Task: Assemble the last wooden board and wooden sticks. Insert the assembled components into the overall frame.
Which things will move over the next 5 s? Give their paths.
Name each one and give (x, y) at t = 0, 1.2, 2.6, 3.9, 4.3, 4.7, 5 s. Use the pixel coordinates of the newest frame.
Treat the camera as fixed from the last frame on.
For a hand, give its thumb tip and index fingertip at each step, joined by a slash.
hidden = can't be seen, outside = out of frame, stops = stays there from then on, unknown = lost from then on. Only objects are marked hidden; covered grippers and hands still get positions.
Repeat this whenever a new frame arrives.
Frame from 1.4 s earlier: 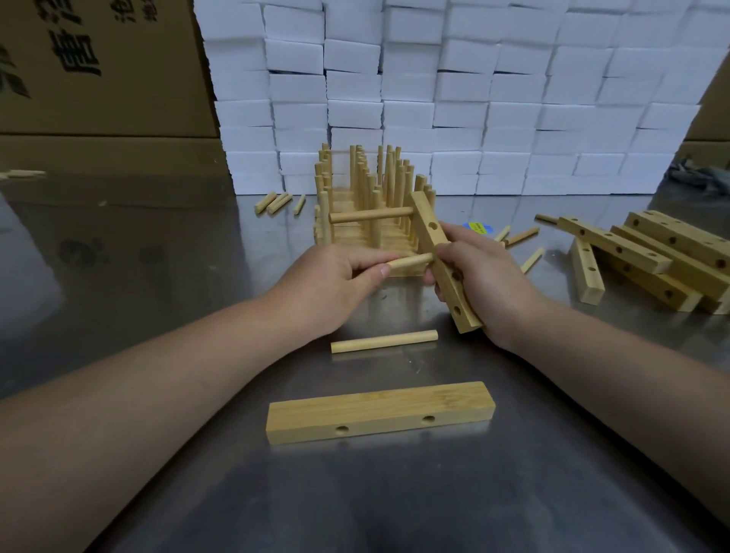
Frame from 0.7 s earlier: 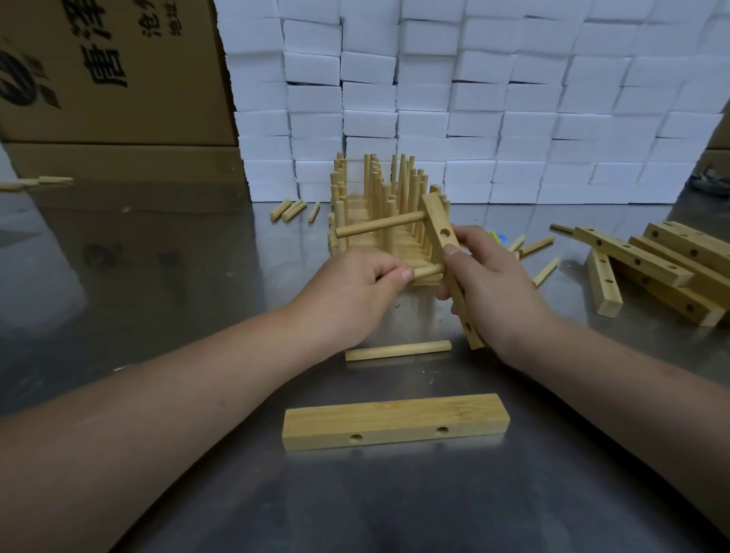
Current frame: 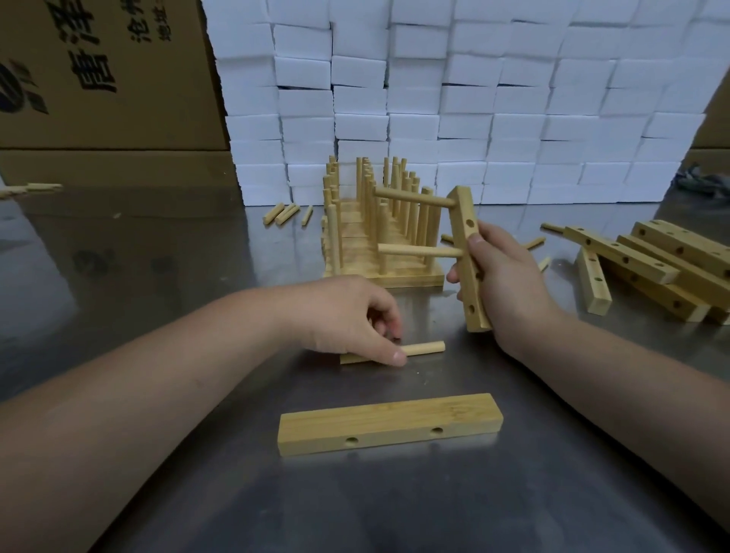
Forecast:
drilled wooden bar with peg: (470, 260) (477, 249) (453, 264) (426, 280) (395, 285) stops
round wooden dowel: (420, 251) (427, 233) (442, 224) (400, 234) (386, 240) stops
round wooden dowel: (394, 352) (425, 298) (505, 283) (346, 247) (337, 244) (337, 246) (337, 227)
left hand: (411, 355)/(404, 342) (433, 304)/(446, 286) (316, 246)/(295, 230) (370, 294)/(365, 290) (349, 288)/(336, 281) (346, 286)/(329, 286) (396, 281)/(376, 306)
right hand: (471, 232)/(452, 219) (480, 221)/(465, 208) (435, 235)/(410, 247) (449, 264)/(431, 276) (453, 279)/(449, 278) (444, 279)/(442, 254) (442, 276)/(440, 255)

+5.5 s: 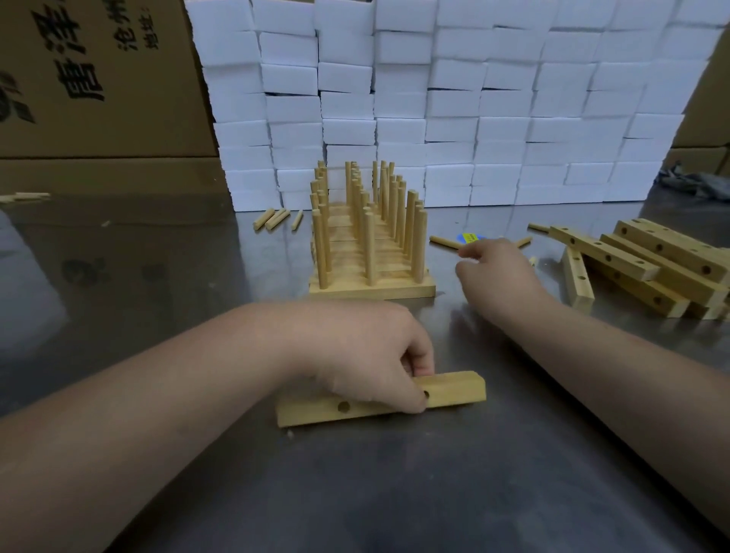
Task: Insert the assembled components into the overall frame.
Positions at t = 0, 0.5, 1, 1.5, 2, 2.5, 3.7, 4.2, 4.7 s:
drilled wooden bar: (382, 400) (372, 340) (361, 322) (343, 305) (345, 302) (346, 304) (342, 313) (345, 315) (343, 321)
round wooden dowel: (532, 262) (503, 235) (476, 209) (450, 183) (405, 276) (415, 250) (410, 255) (405, 265) (403, 274)
left hand: (436, 395)/(433, 389) (407, 303)/(406, 327) (399, 291)/(401, 306) (364, 247)/(382, 283) (360, 249)/(379, 277) (356, 237)/(385, 268) (376, 257)/(392, 238) (377, 258)/(381, 244) (383, 269)/(387, 255)
right hand: (465, 263)/(457, 247) (493, 274)/(488, 262) (502, 280)/(508, 256) (492, 198)/(470, 162) (431, 258)/(407, 240) (421, 240)/(418, 249) (416, 251)/(403, 255) (403, 267)/(405, 272) (403, 271)/(414, 277)

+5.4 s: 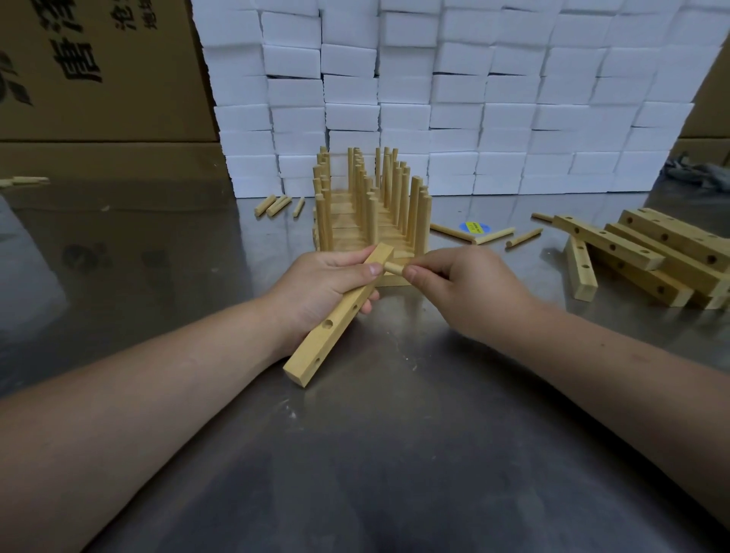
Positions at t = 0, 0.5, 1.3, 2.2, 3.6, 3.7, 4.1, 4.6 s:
drilled wooden bar: (341, 315) (340, 300) (342, 296) (346, 297) (342, 291) (343, 290) (349, 293) (357, 298)
round wooden dowel: (400, 269) (406, 268) (436, 267) (439, 268) (409, 240) (425, 235) (427, 239) (442, 250)
round wooden dowel: (494, 236) (494, 236) (494, 236) hidden (434, 232) (412, 281) (408, 318) (411, 300)
left hand: (385, 265)/(391, 247) (381, 260)/(390, 240) (370, 251)/(387, 235) (373, 254)/(390, 236) (358, 246)/(376, 243) (357, 247)/(373, 246) (363, 244)/(377, 231) (376, 247)/(390, 228)
right hand: (403, 263)/(394, 269) (405, 250)/(398, 279) (471, 267)/(468, 236) (466, 251)/(463, 257) (452, 266)/(422, 229) (442, 294)/(406, 263) (412, 326)/(391, 318) (413, 304)/(389, 296)

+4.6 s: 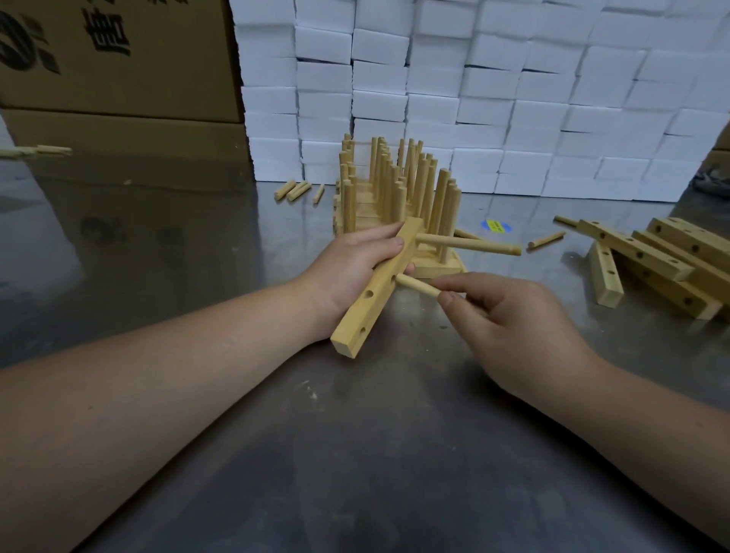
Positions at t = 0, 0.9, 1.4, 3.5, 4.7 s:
round wooden dowel: (469, 244) (489, 250) (483, 244) (448, 204) (448, 202)
round wooden dowel: (433, 292) (441, 291) (438, 293) (442, 259) (442, 259)
round wooden dowel: (467, 235) (467, 235) (467, 235) (546, 253) (439, 314)
left hand: (402, 237)/(416, 219) (416, 243)/(441, 227) (414, 242)/(434, 224) (385, 237)/(406, 246) (383, 229)/(405, 229)
right hand: (439, 295)/(414, 286) (433, 292)/(414, 286) (435, 271)/(433, 309) (535, 272)/(516, 273) (439, 329)/(420, 305)

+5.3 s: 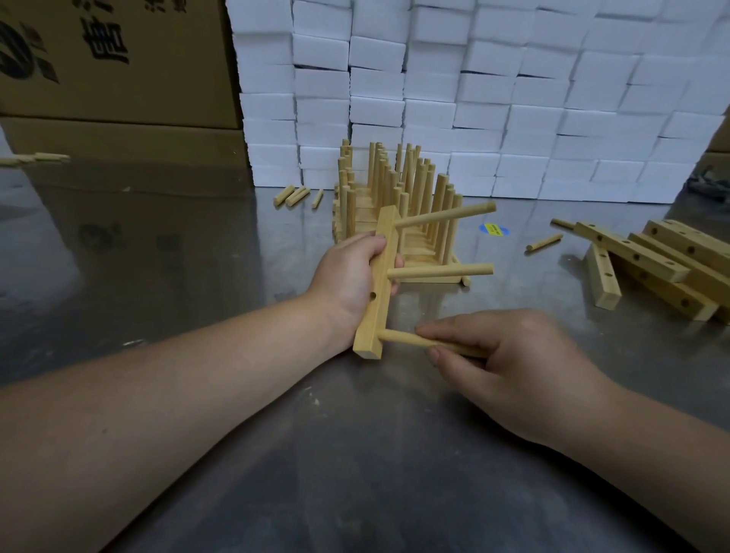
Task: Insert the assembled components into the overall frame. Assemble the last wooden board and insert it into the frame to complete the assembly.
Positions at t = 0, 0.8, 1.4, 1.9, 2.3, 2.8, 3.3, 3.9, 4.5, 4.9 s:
drilled wooden bar: (378, 283) (383, 277) (383, 274) (384, 266) (400, 311) (418, 294) (414, 302) (403, 282) (413, 281) (424, 280)
round wooden dowel: (446, 214) (461, 217) (462, 215) (468, 176) (490, 239) (482, 248) (471, 256) (450, 236) (461, 235) (461, 235)
round wooden dowel: (440, 271) (451, 279) (450, 278) (418, 232) (418, 252) (418, 245) (410, 257) (394, 239) (408, 238) (410, 235)
round wooden dowel: (433, 344) (427, 344) (418, 339) (360, 274) (335, 256) (362, 237) (353, 253) (343, 236) (356, 234) (358, 221)
drilled wooden bar: (602, 276) (602, 276) (602, 276) (602, 276) (602, 276) (602, 276) (602, 276) (602, 276) (602, 276) (616, 259)
left hand: (381, 235)/(403, 240) (388, 232)/(414, 244) (389, 226)/(418, 235) (412, 235)/(427, 249) unknown
right hand: (425, 351)/(400, 324) (412, 340)/(398, 341) (409, 329)/(428, 369) (513, 279)/(487, 269) (452, 313)/(441, 279) (465, 304)/(466, 293) (475, 300)/(473, 292) (472, 298)/(468, 286) (526, 261)/(507, 258) (593, 294)/(581, 282)

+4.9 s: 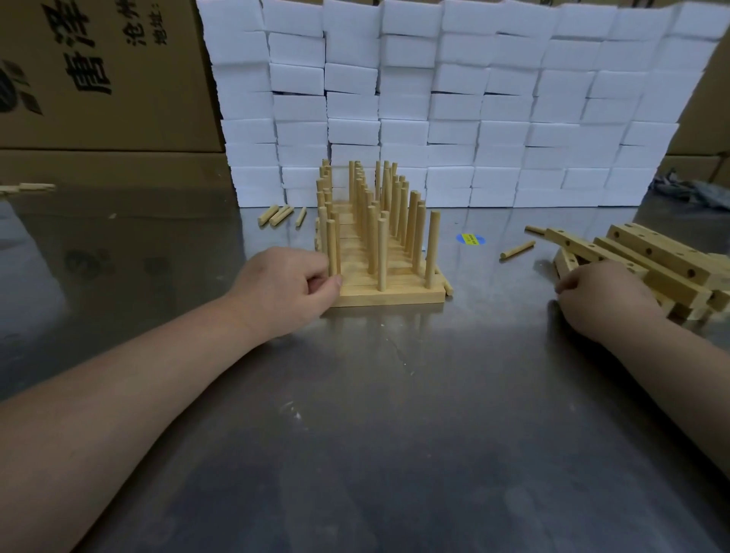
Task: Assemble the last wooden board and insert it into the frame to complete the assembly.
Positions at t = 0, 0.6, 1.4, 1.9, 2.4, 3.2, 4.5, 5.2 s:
drilled wooden bar: (567, 267) (504, 195) (361, 278) (354, 278) (358, 295) (359, 311) (356, 330) (361, 321)
round wooden dowel: (445, 283) (445, 283) (445, 283) (444, 284) (511, 225) (452, 282) (442, 298) (453, 292)
left hand: (336, 275)/(307, 293) (386, 282)/(379, 298) (366, 251)/(387, 299) (364, 246)/(388, 282) (387, 260)/(394, 275) (388, 265)/(408, 243) (399, 284)/(417, 259) (387, 287)/(410, 275)
right hand: (562, 297)/(551, 286) (558, 223)/(533, 207) (499, 270)/(481, 259) (440, 280)/(438, 275) (534, 255)/(525, 264) (461, 278)/(455, 299) (441, 290)/(432, 286) (494, 242)/(459, 281)

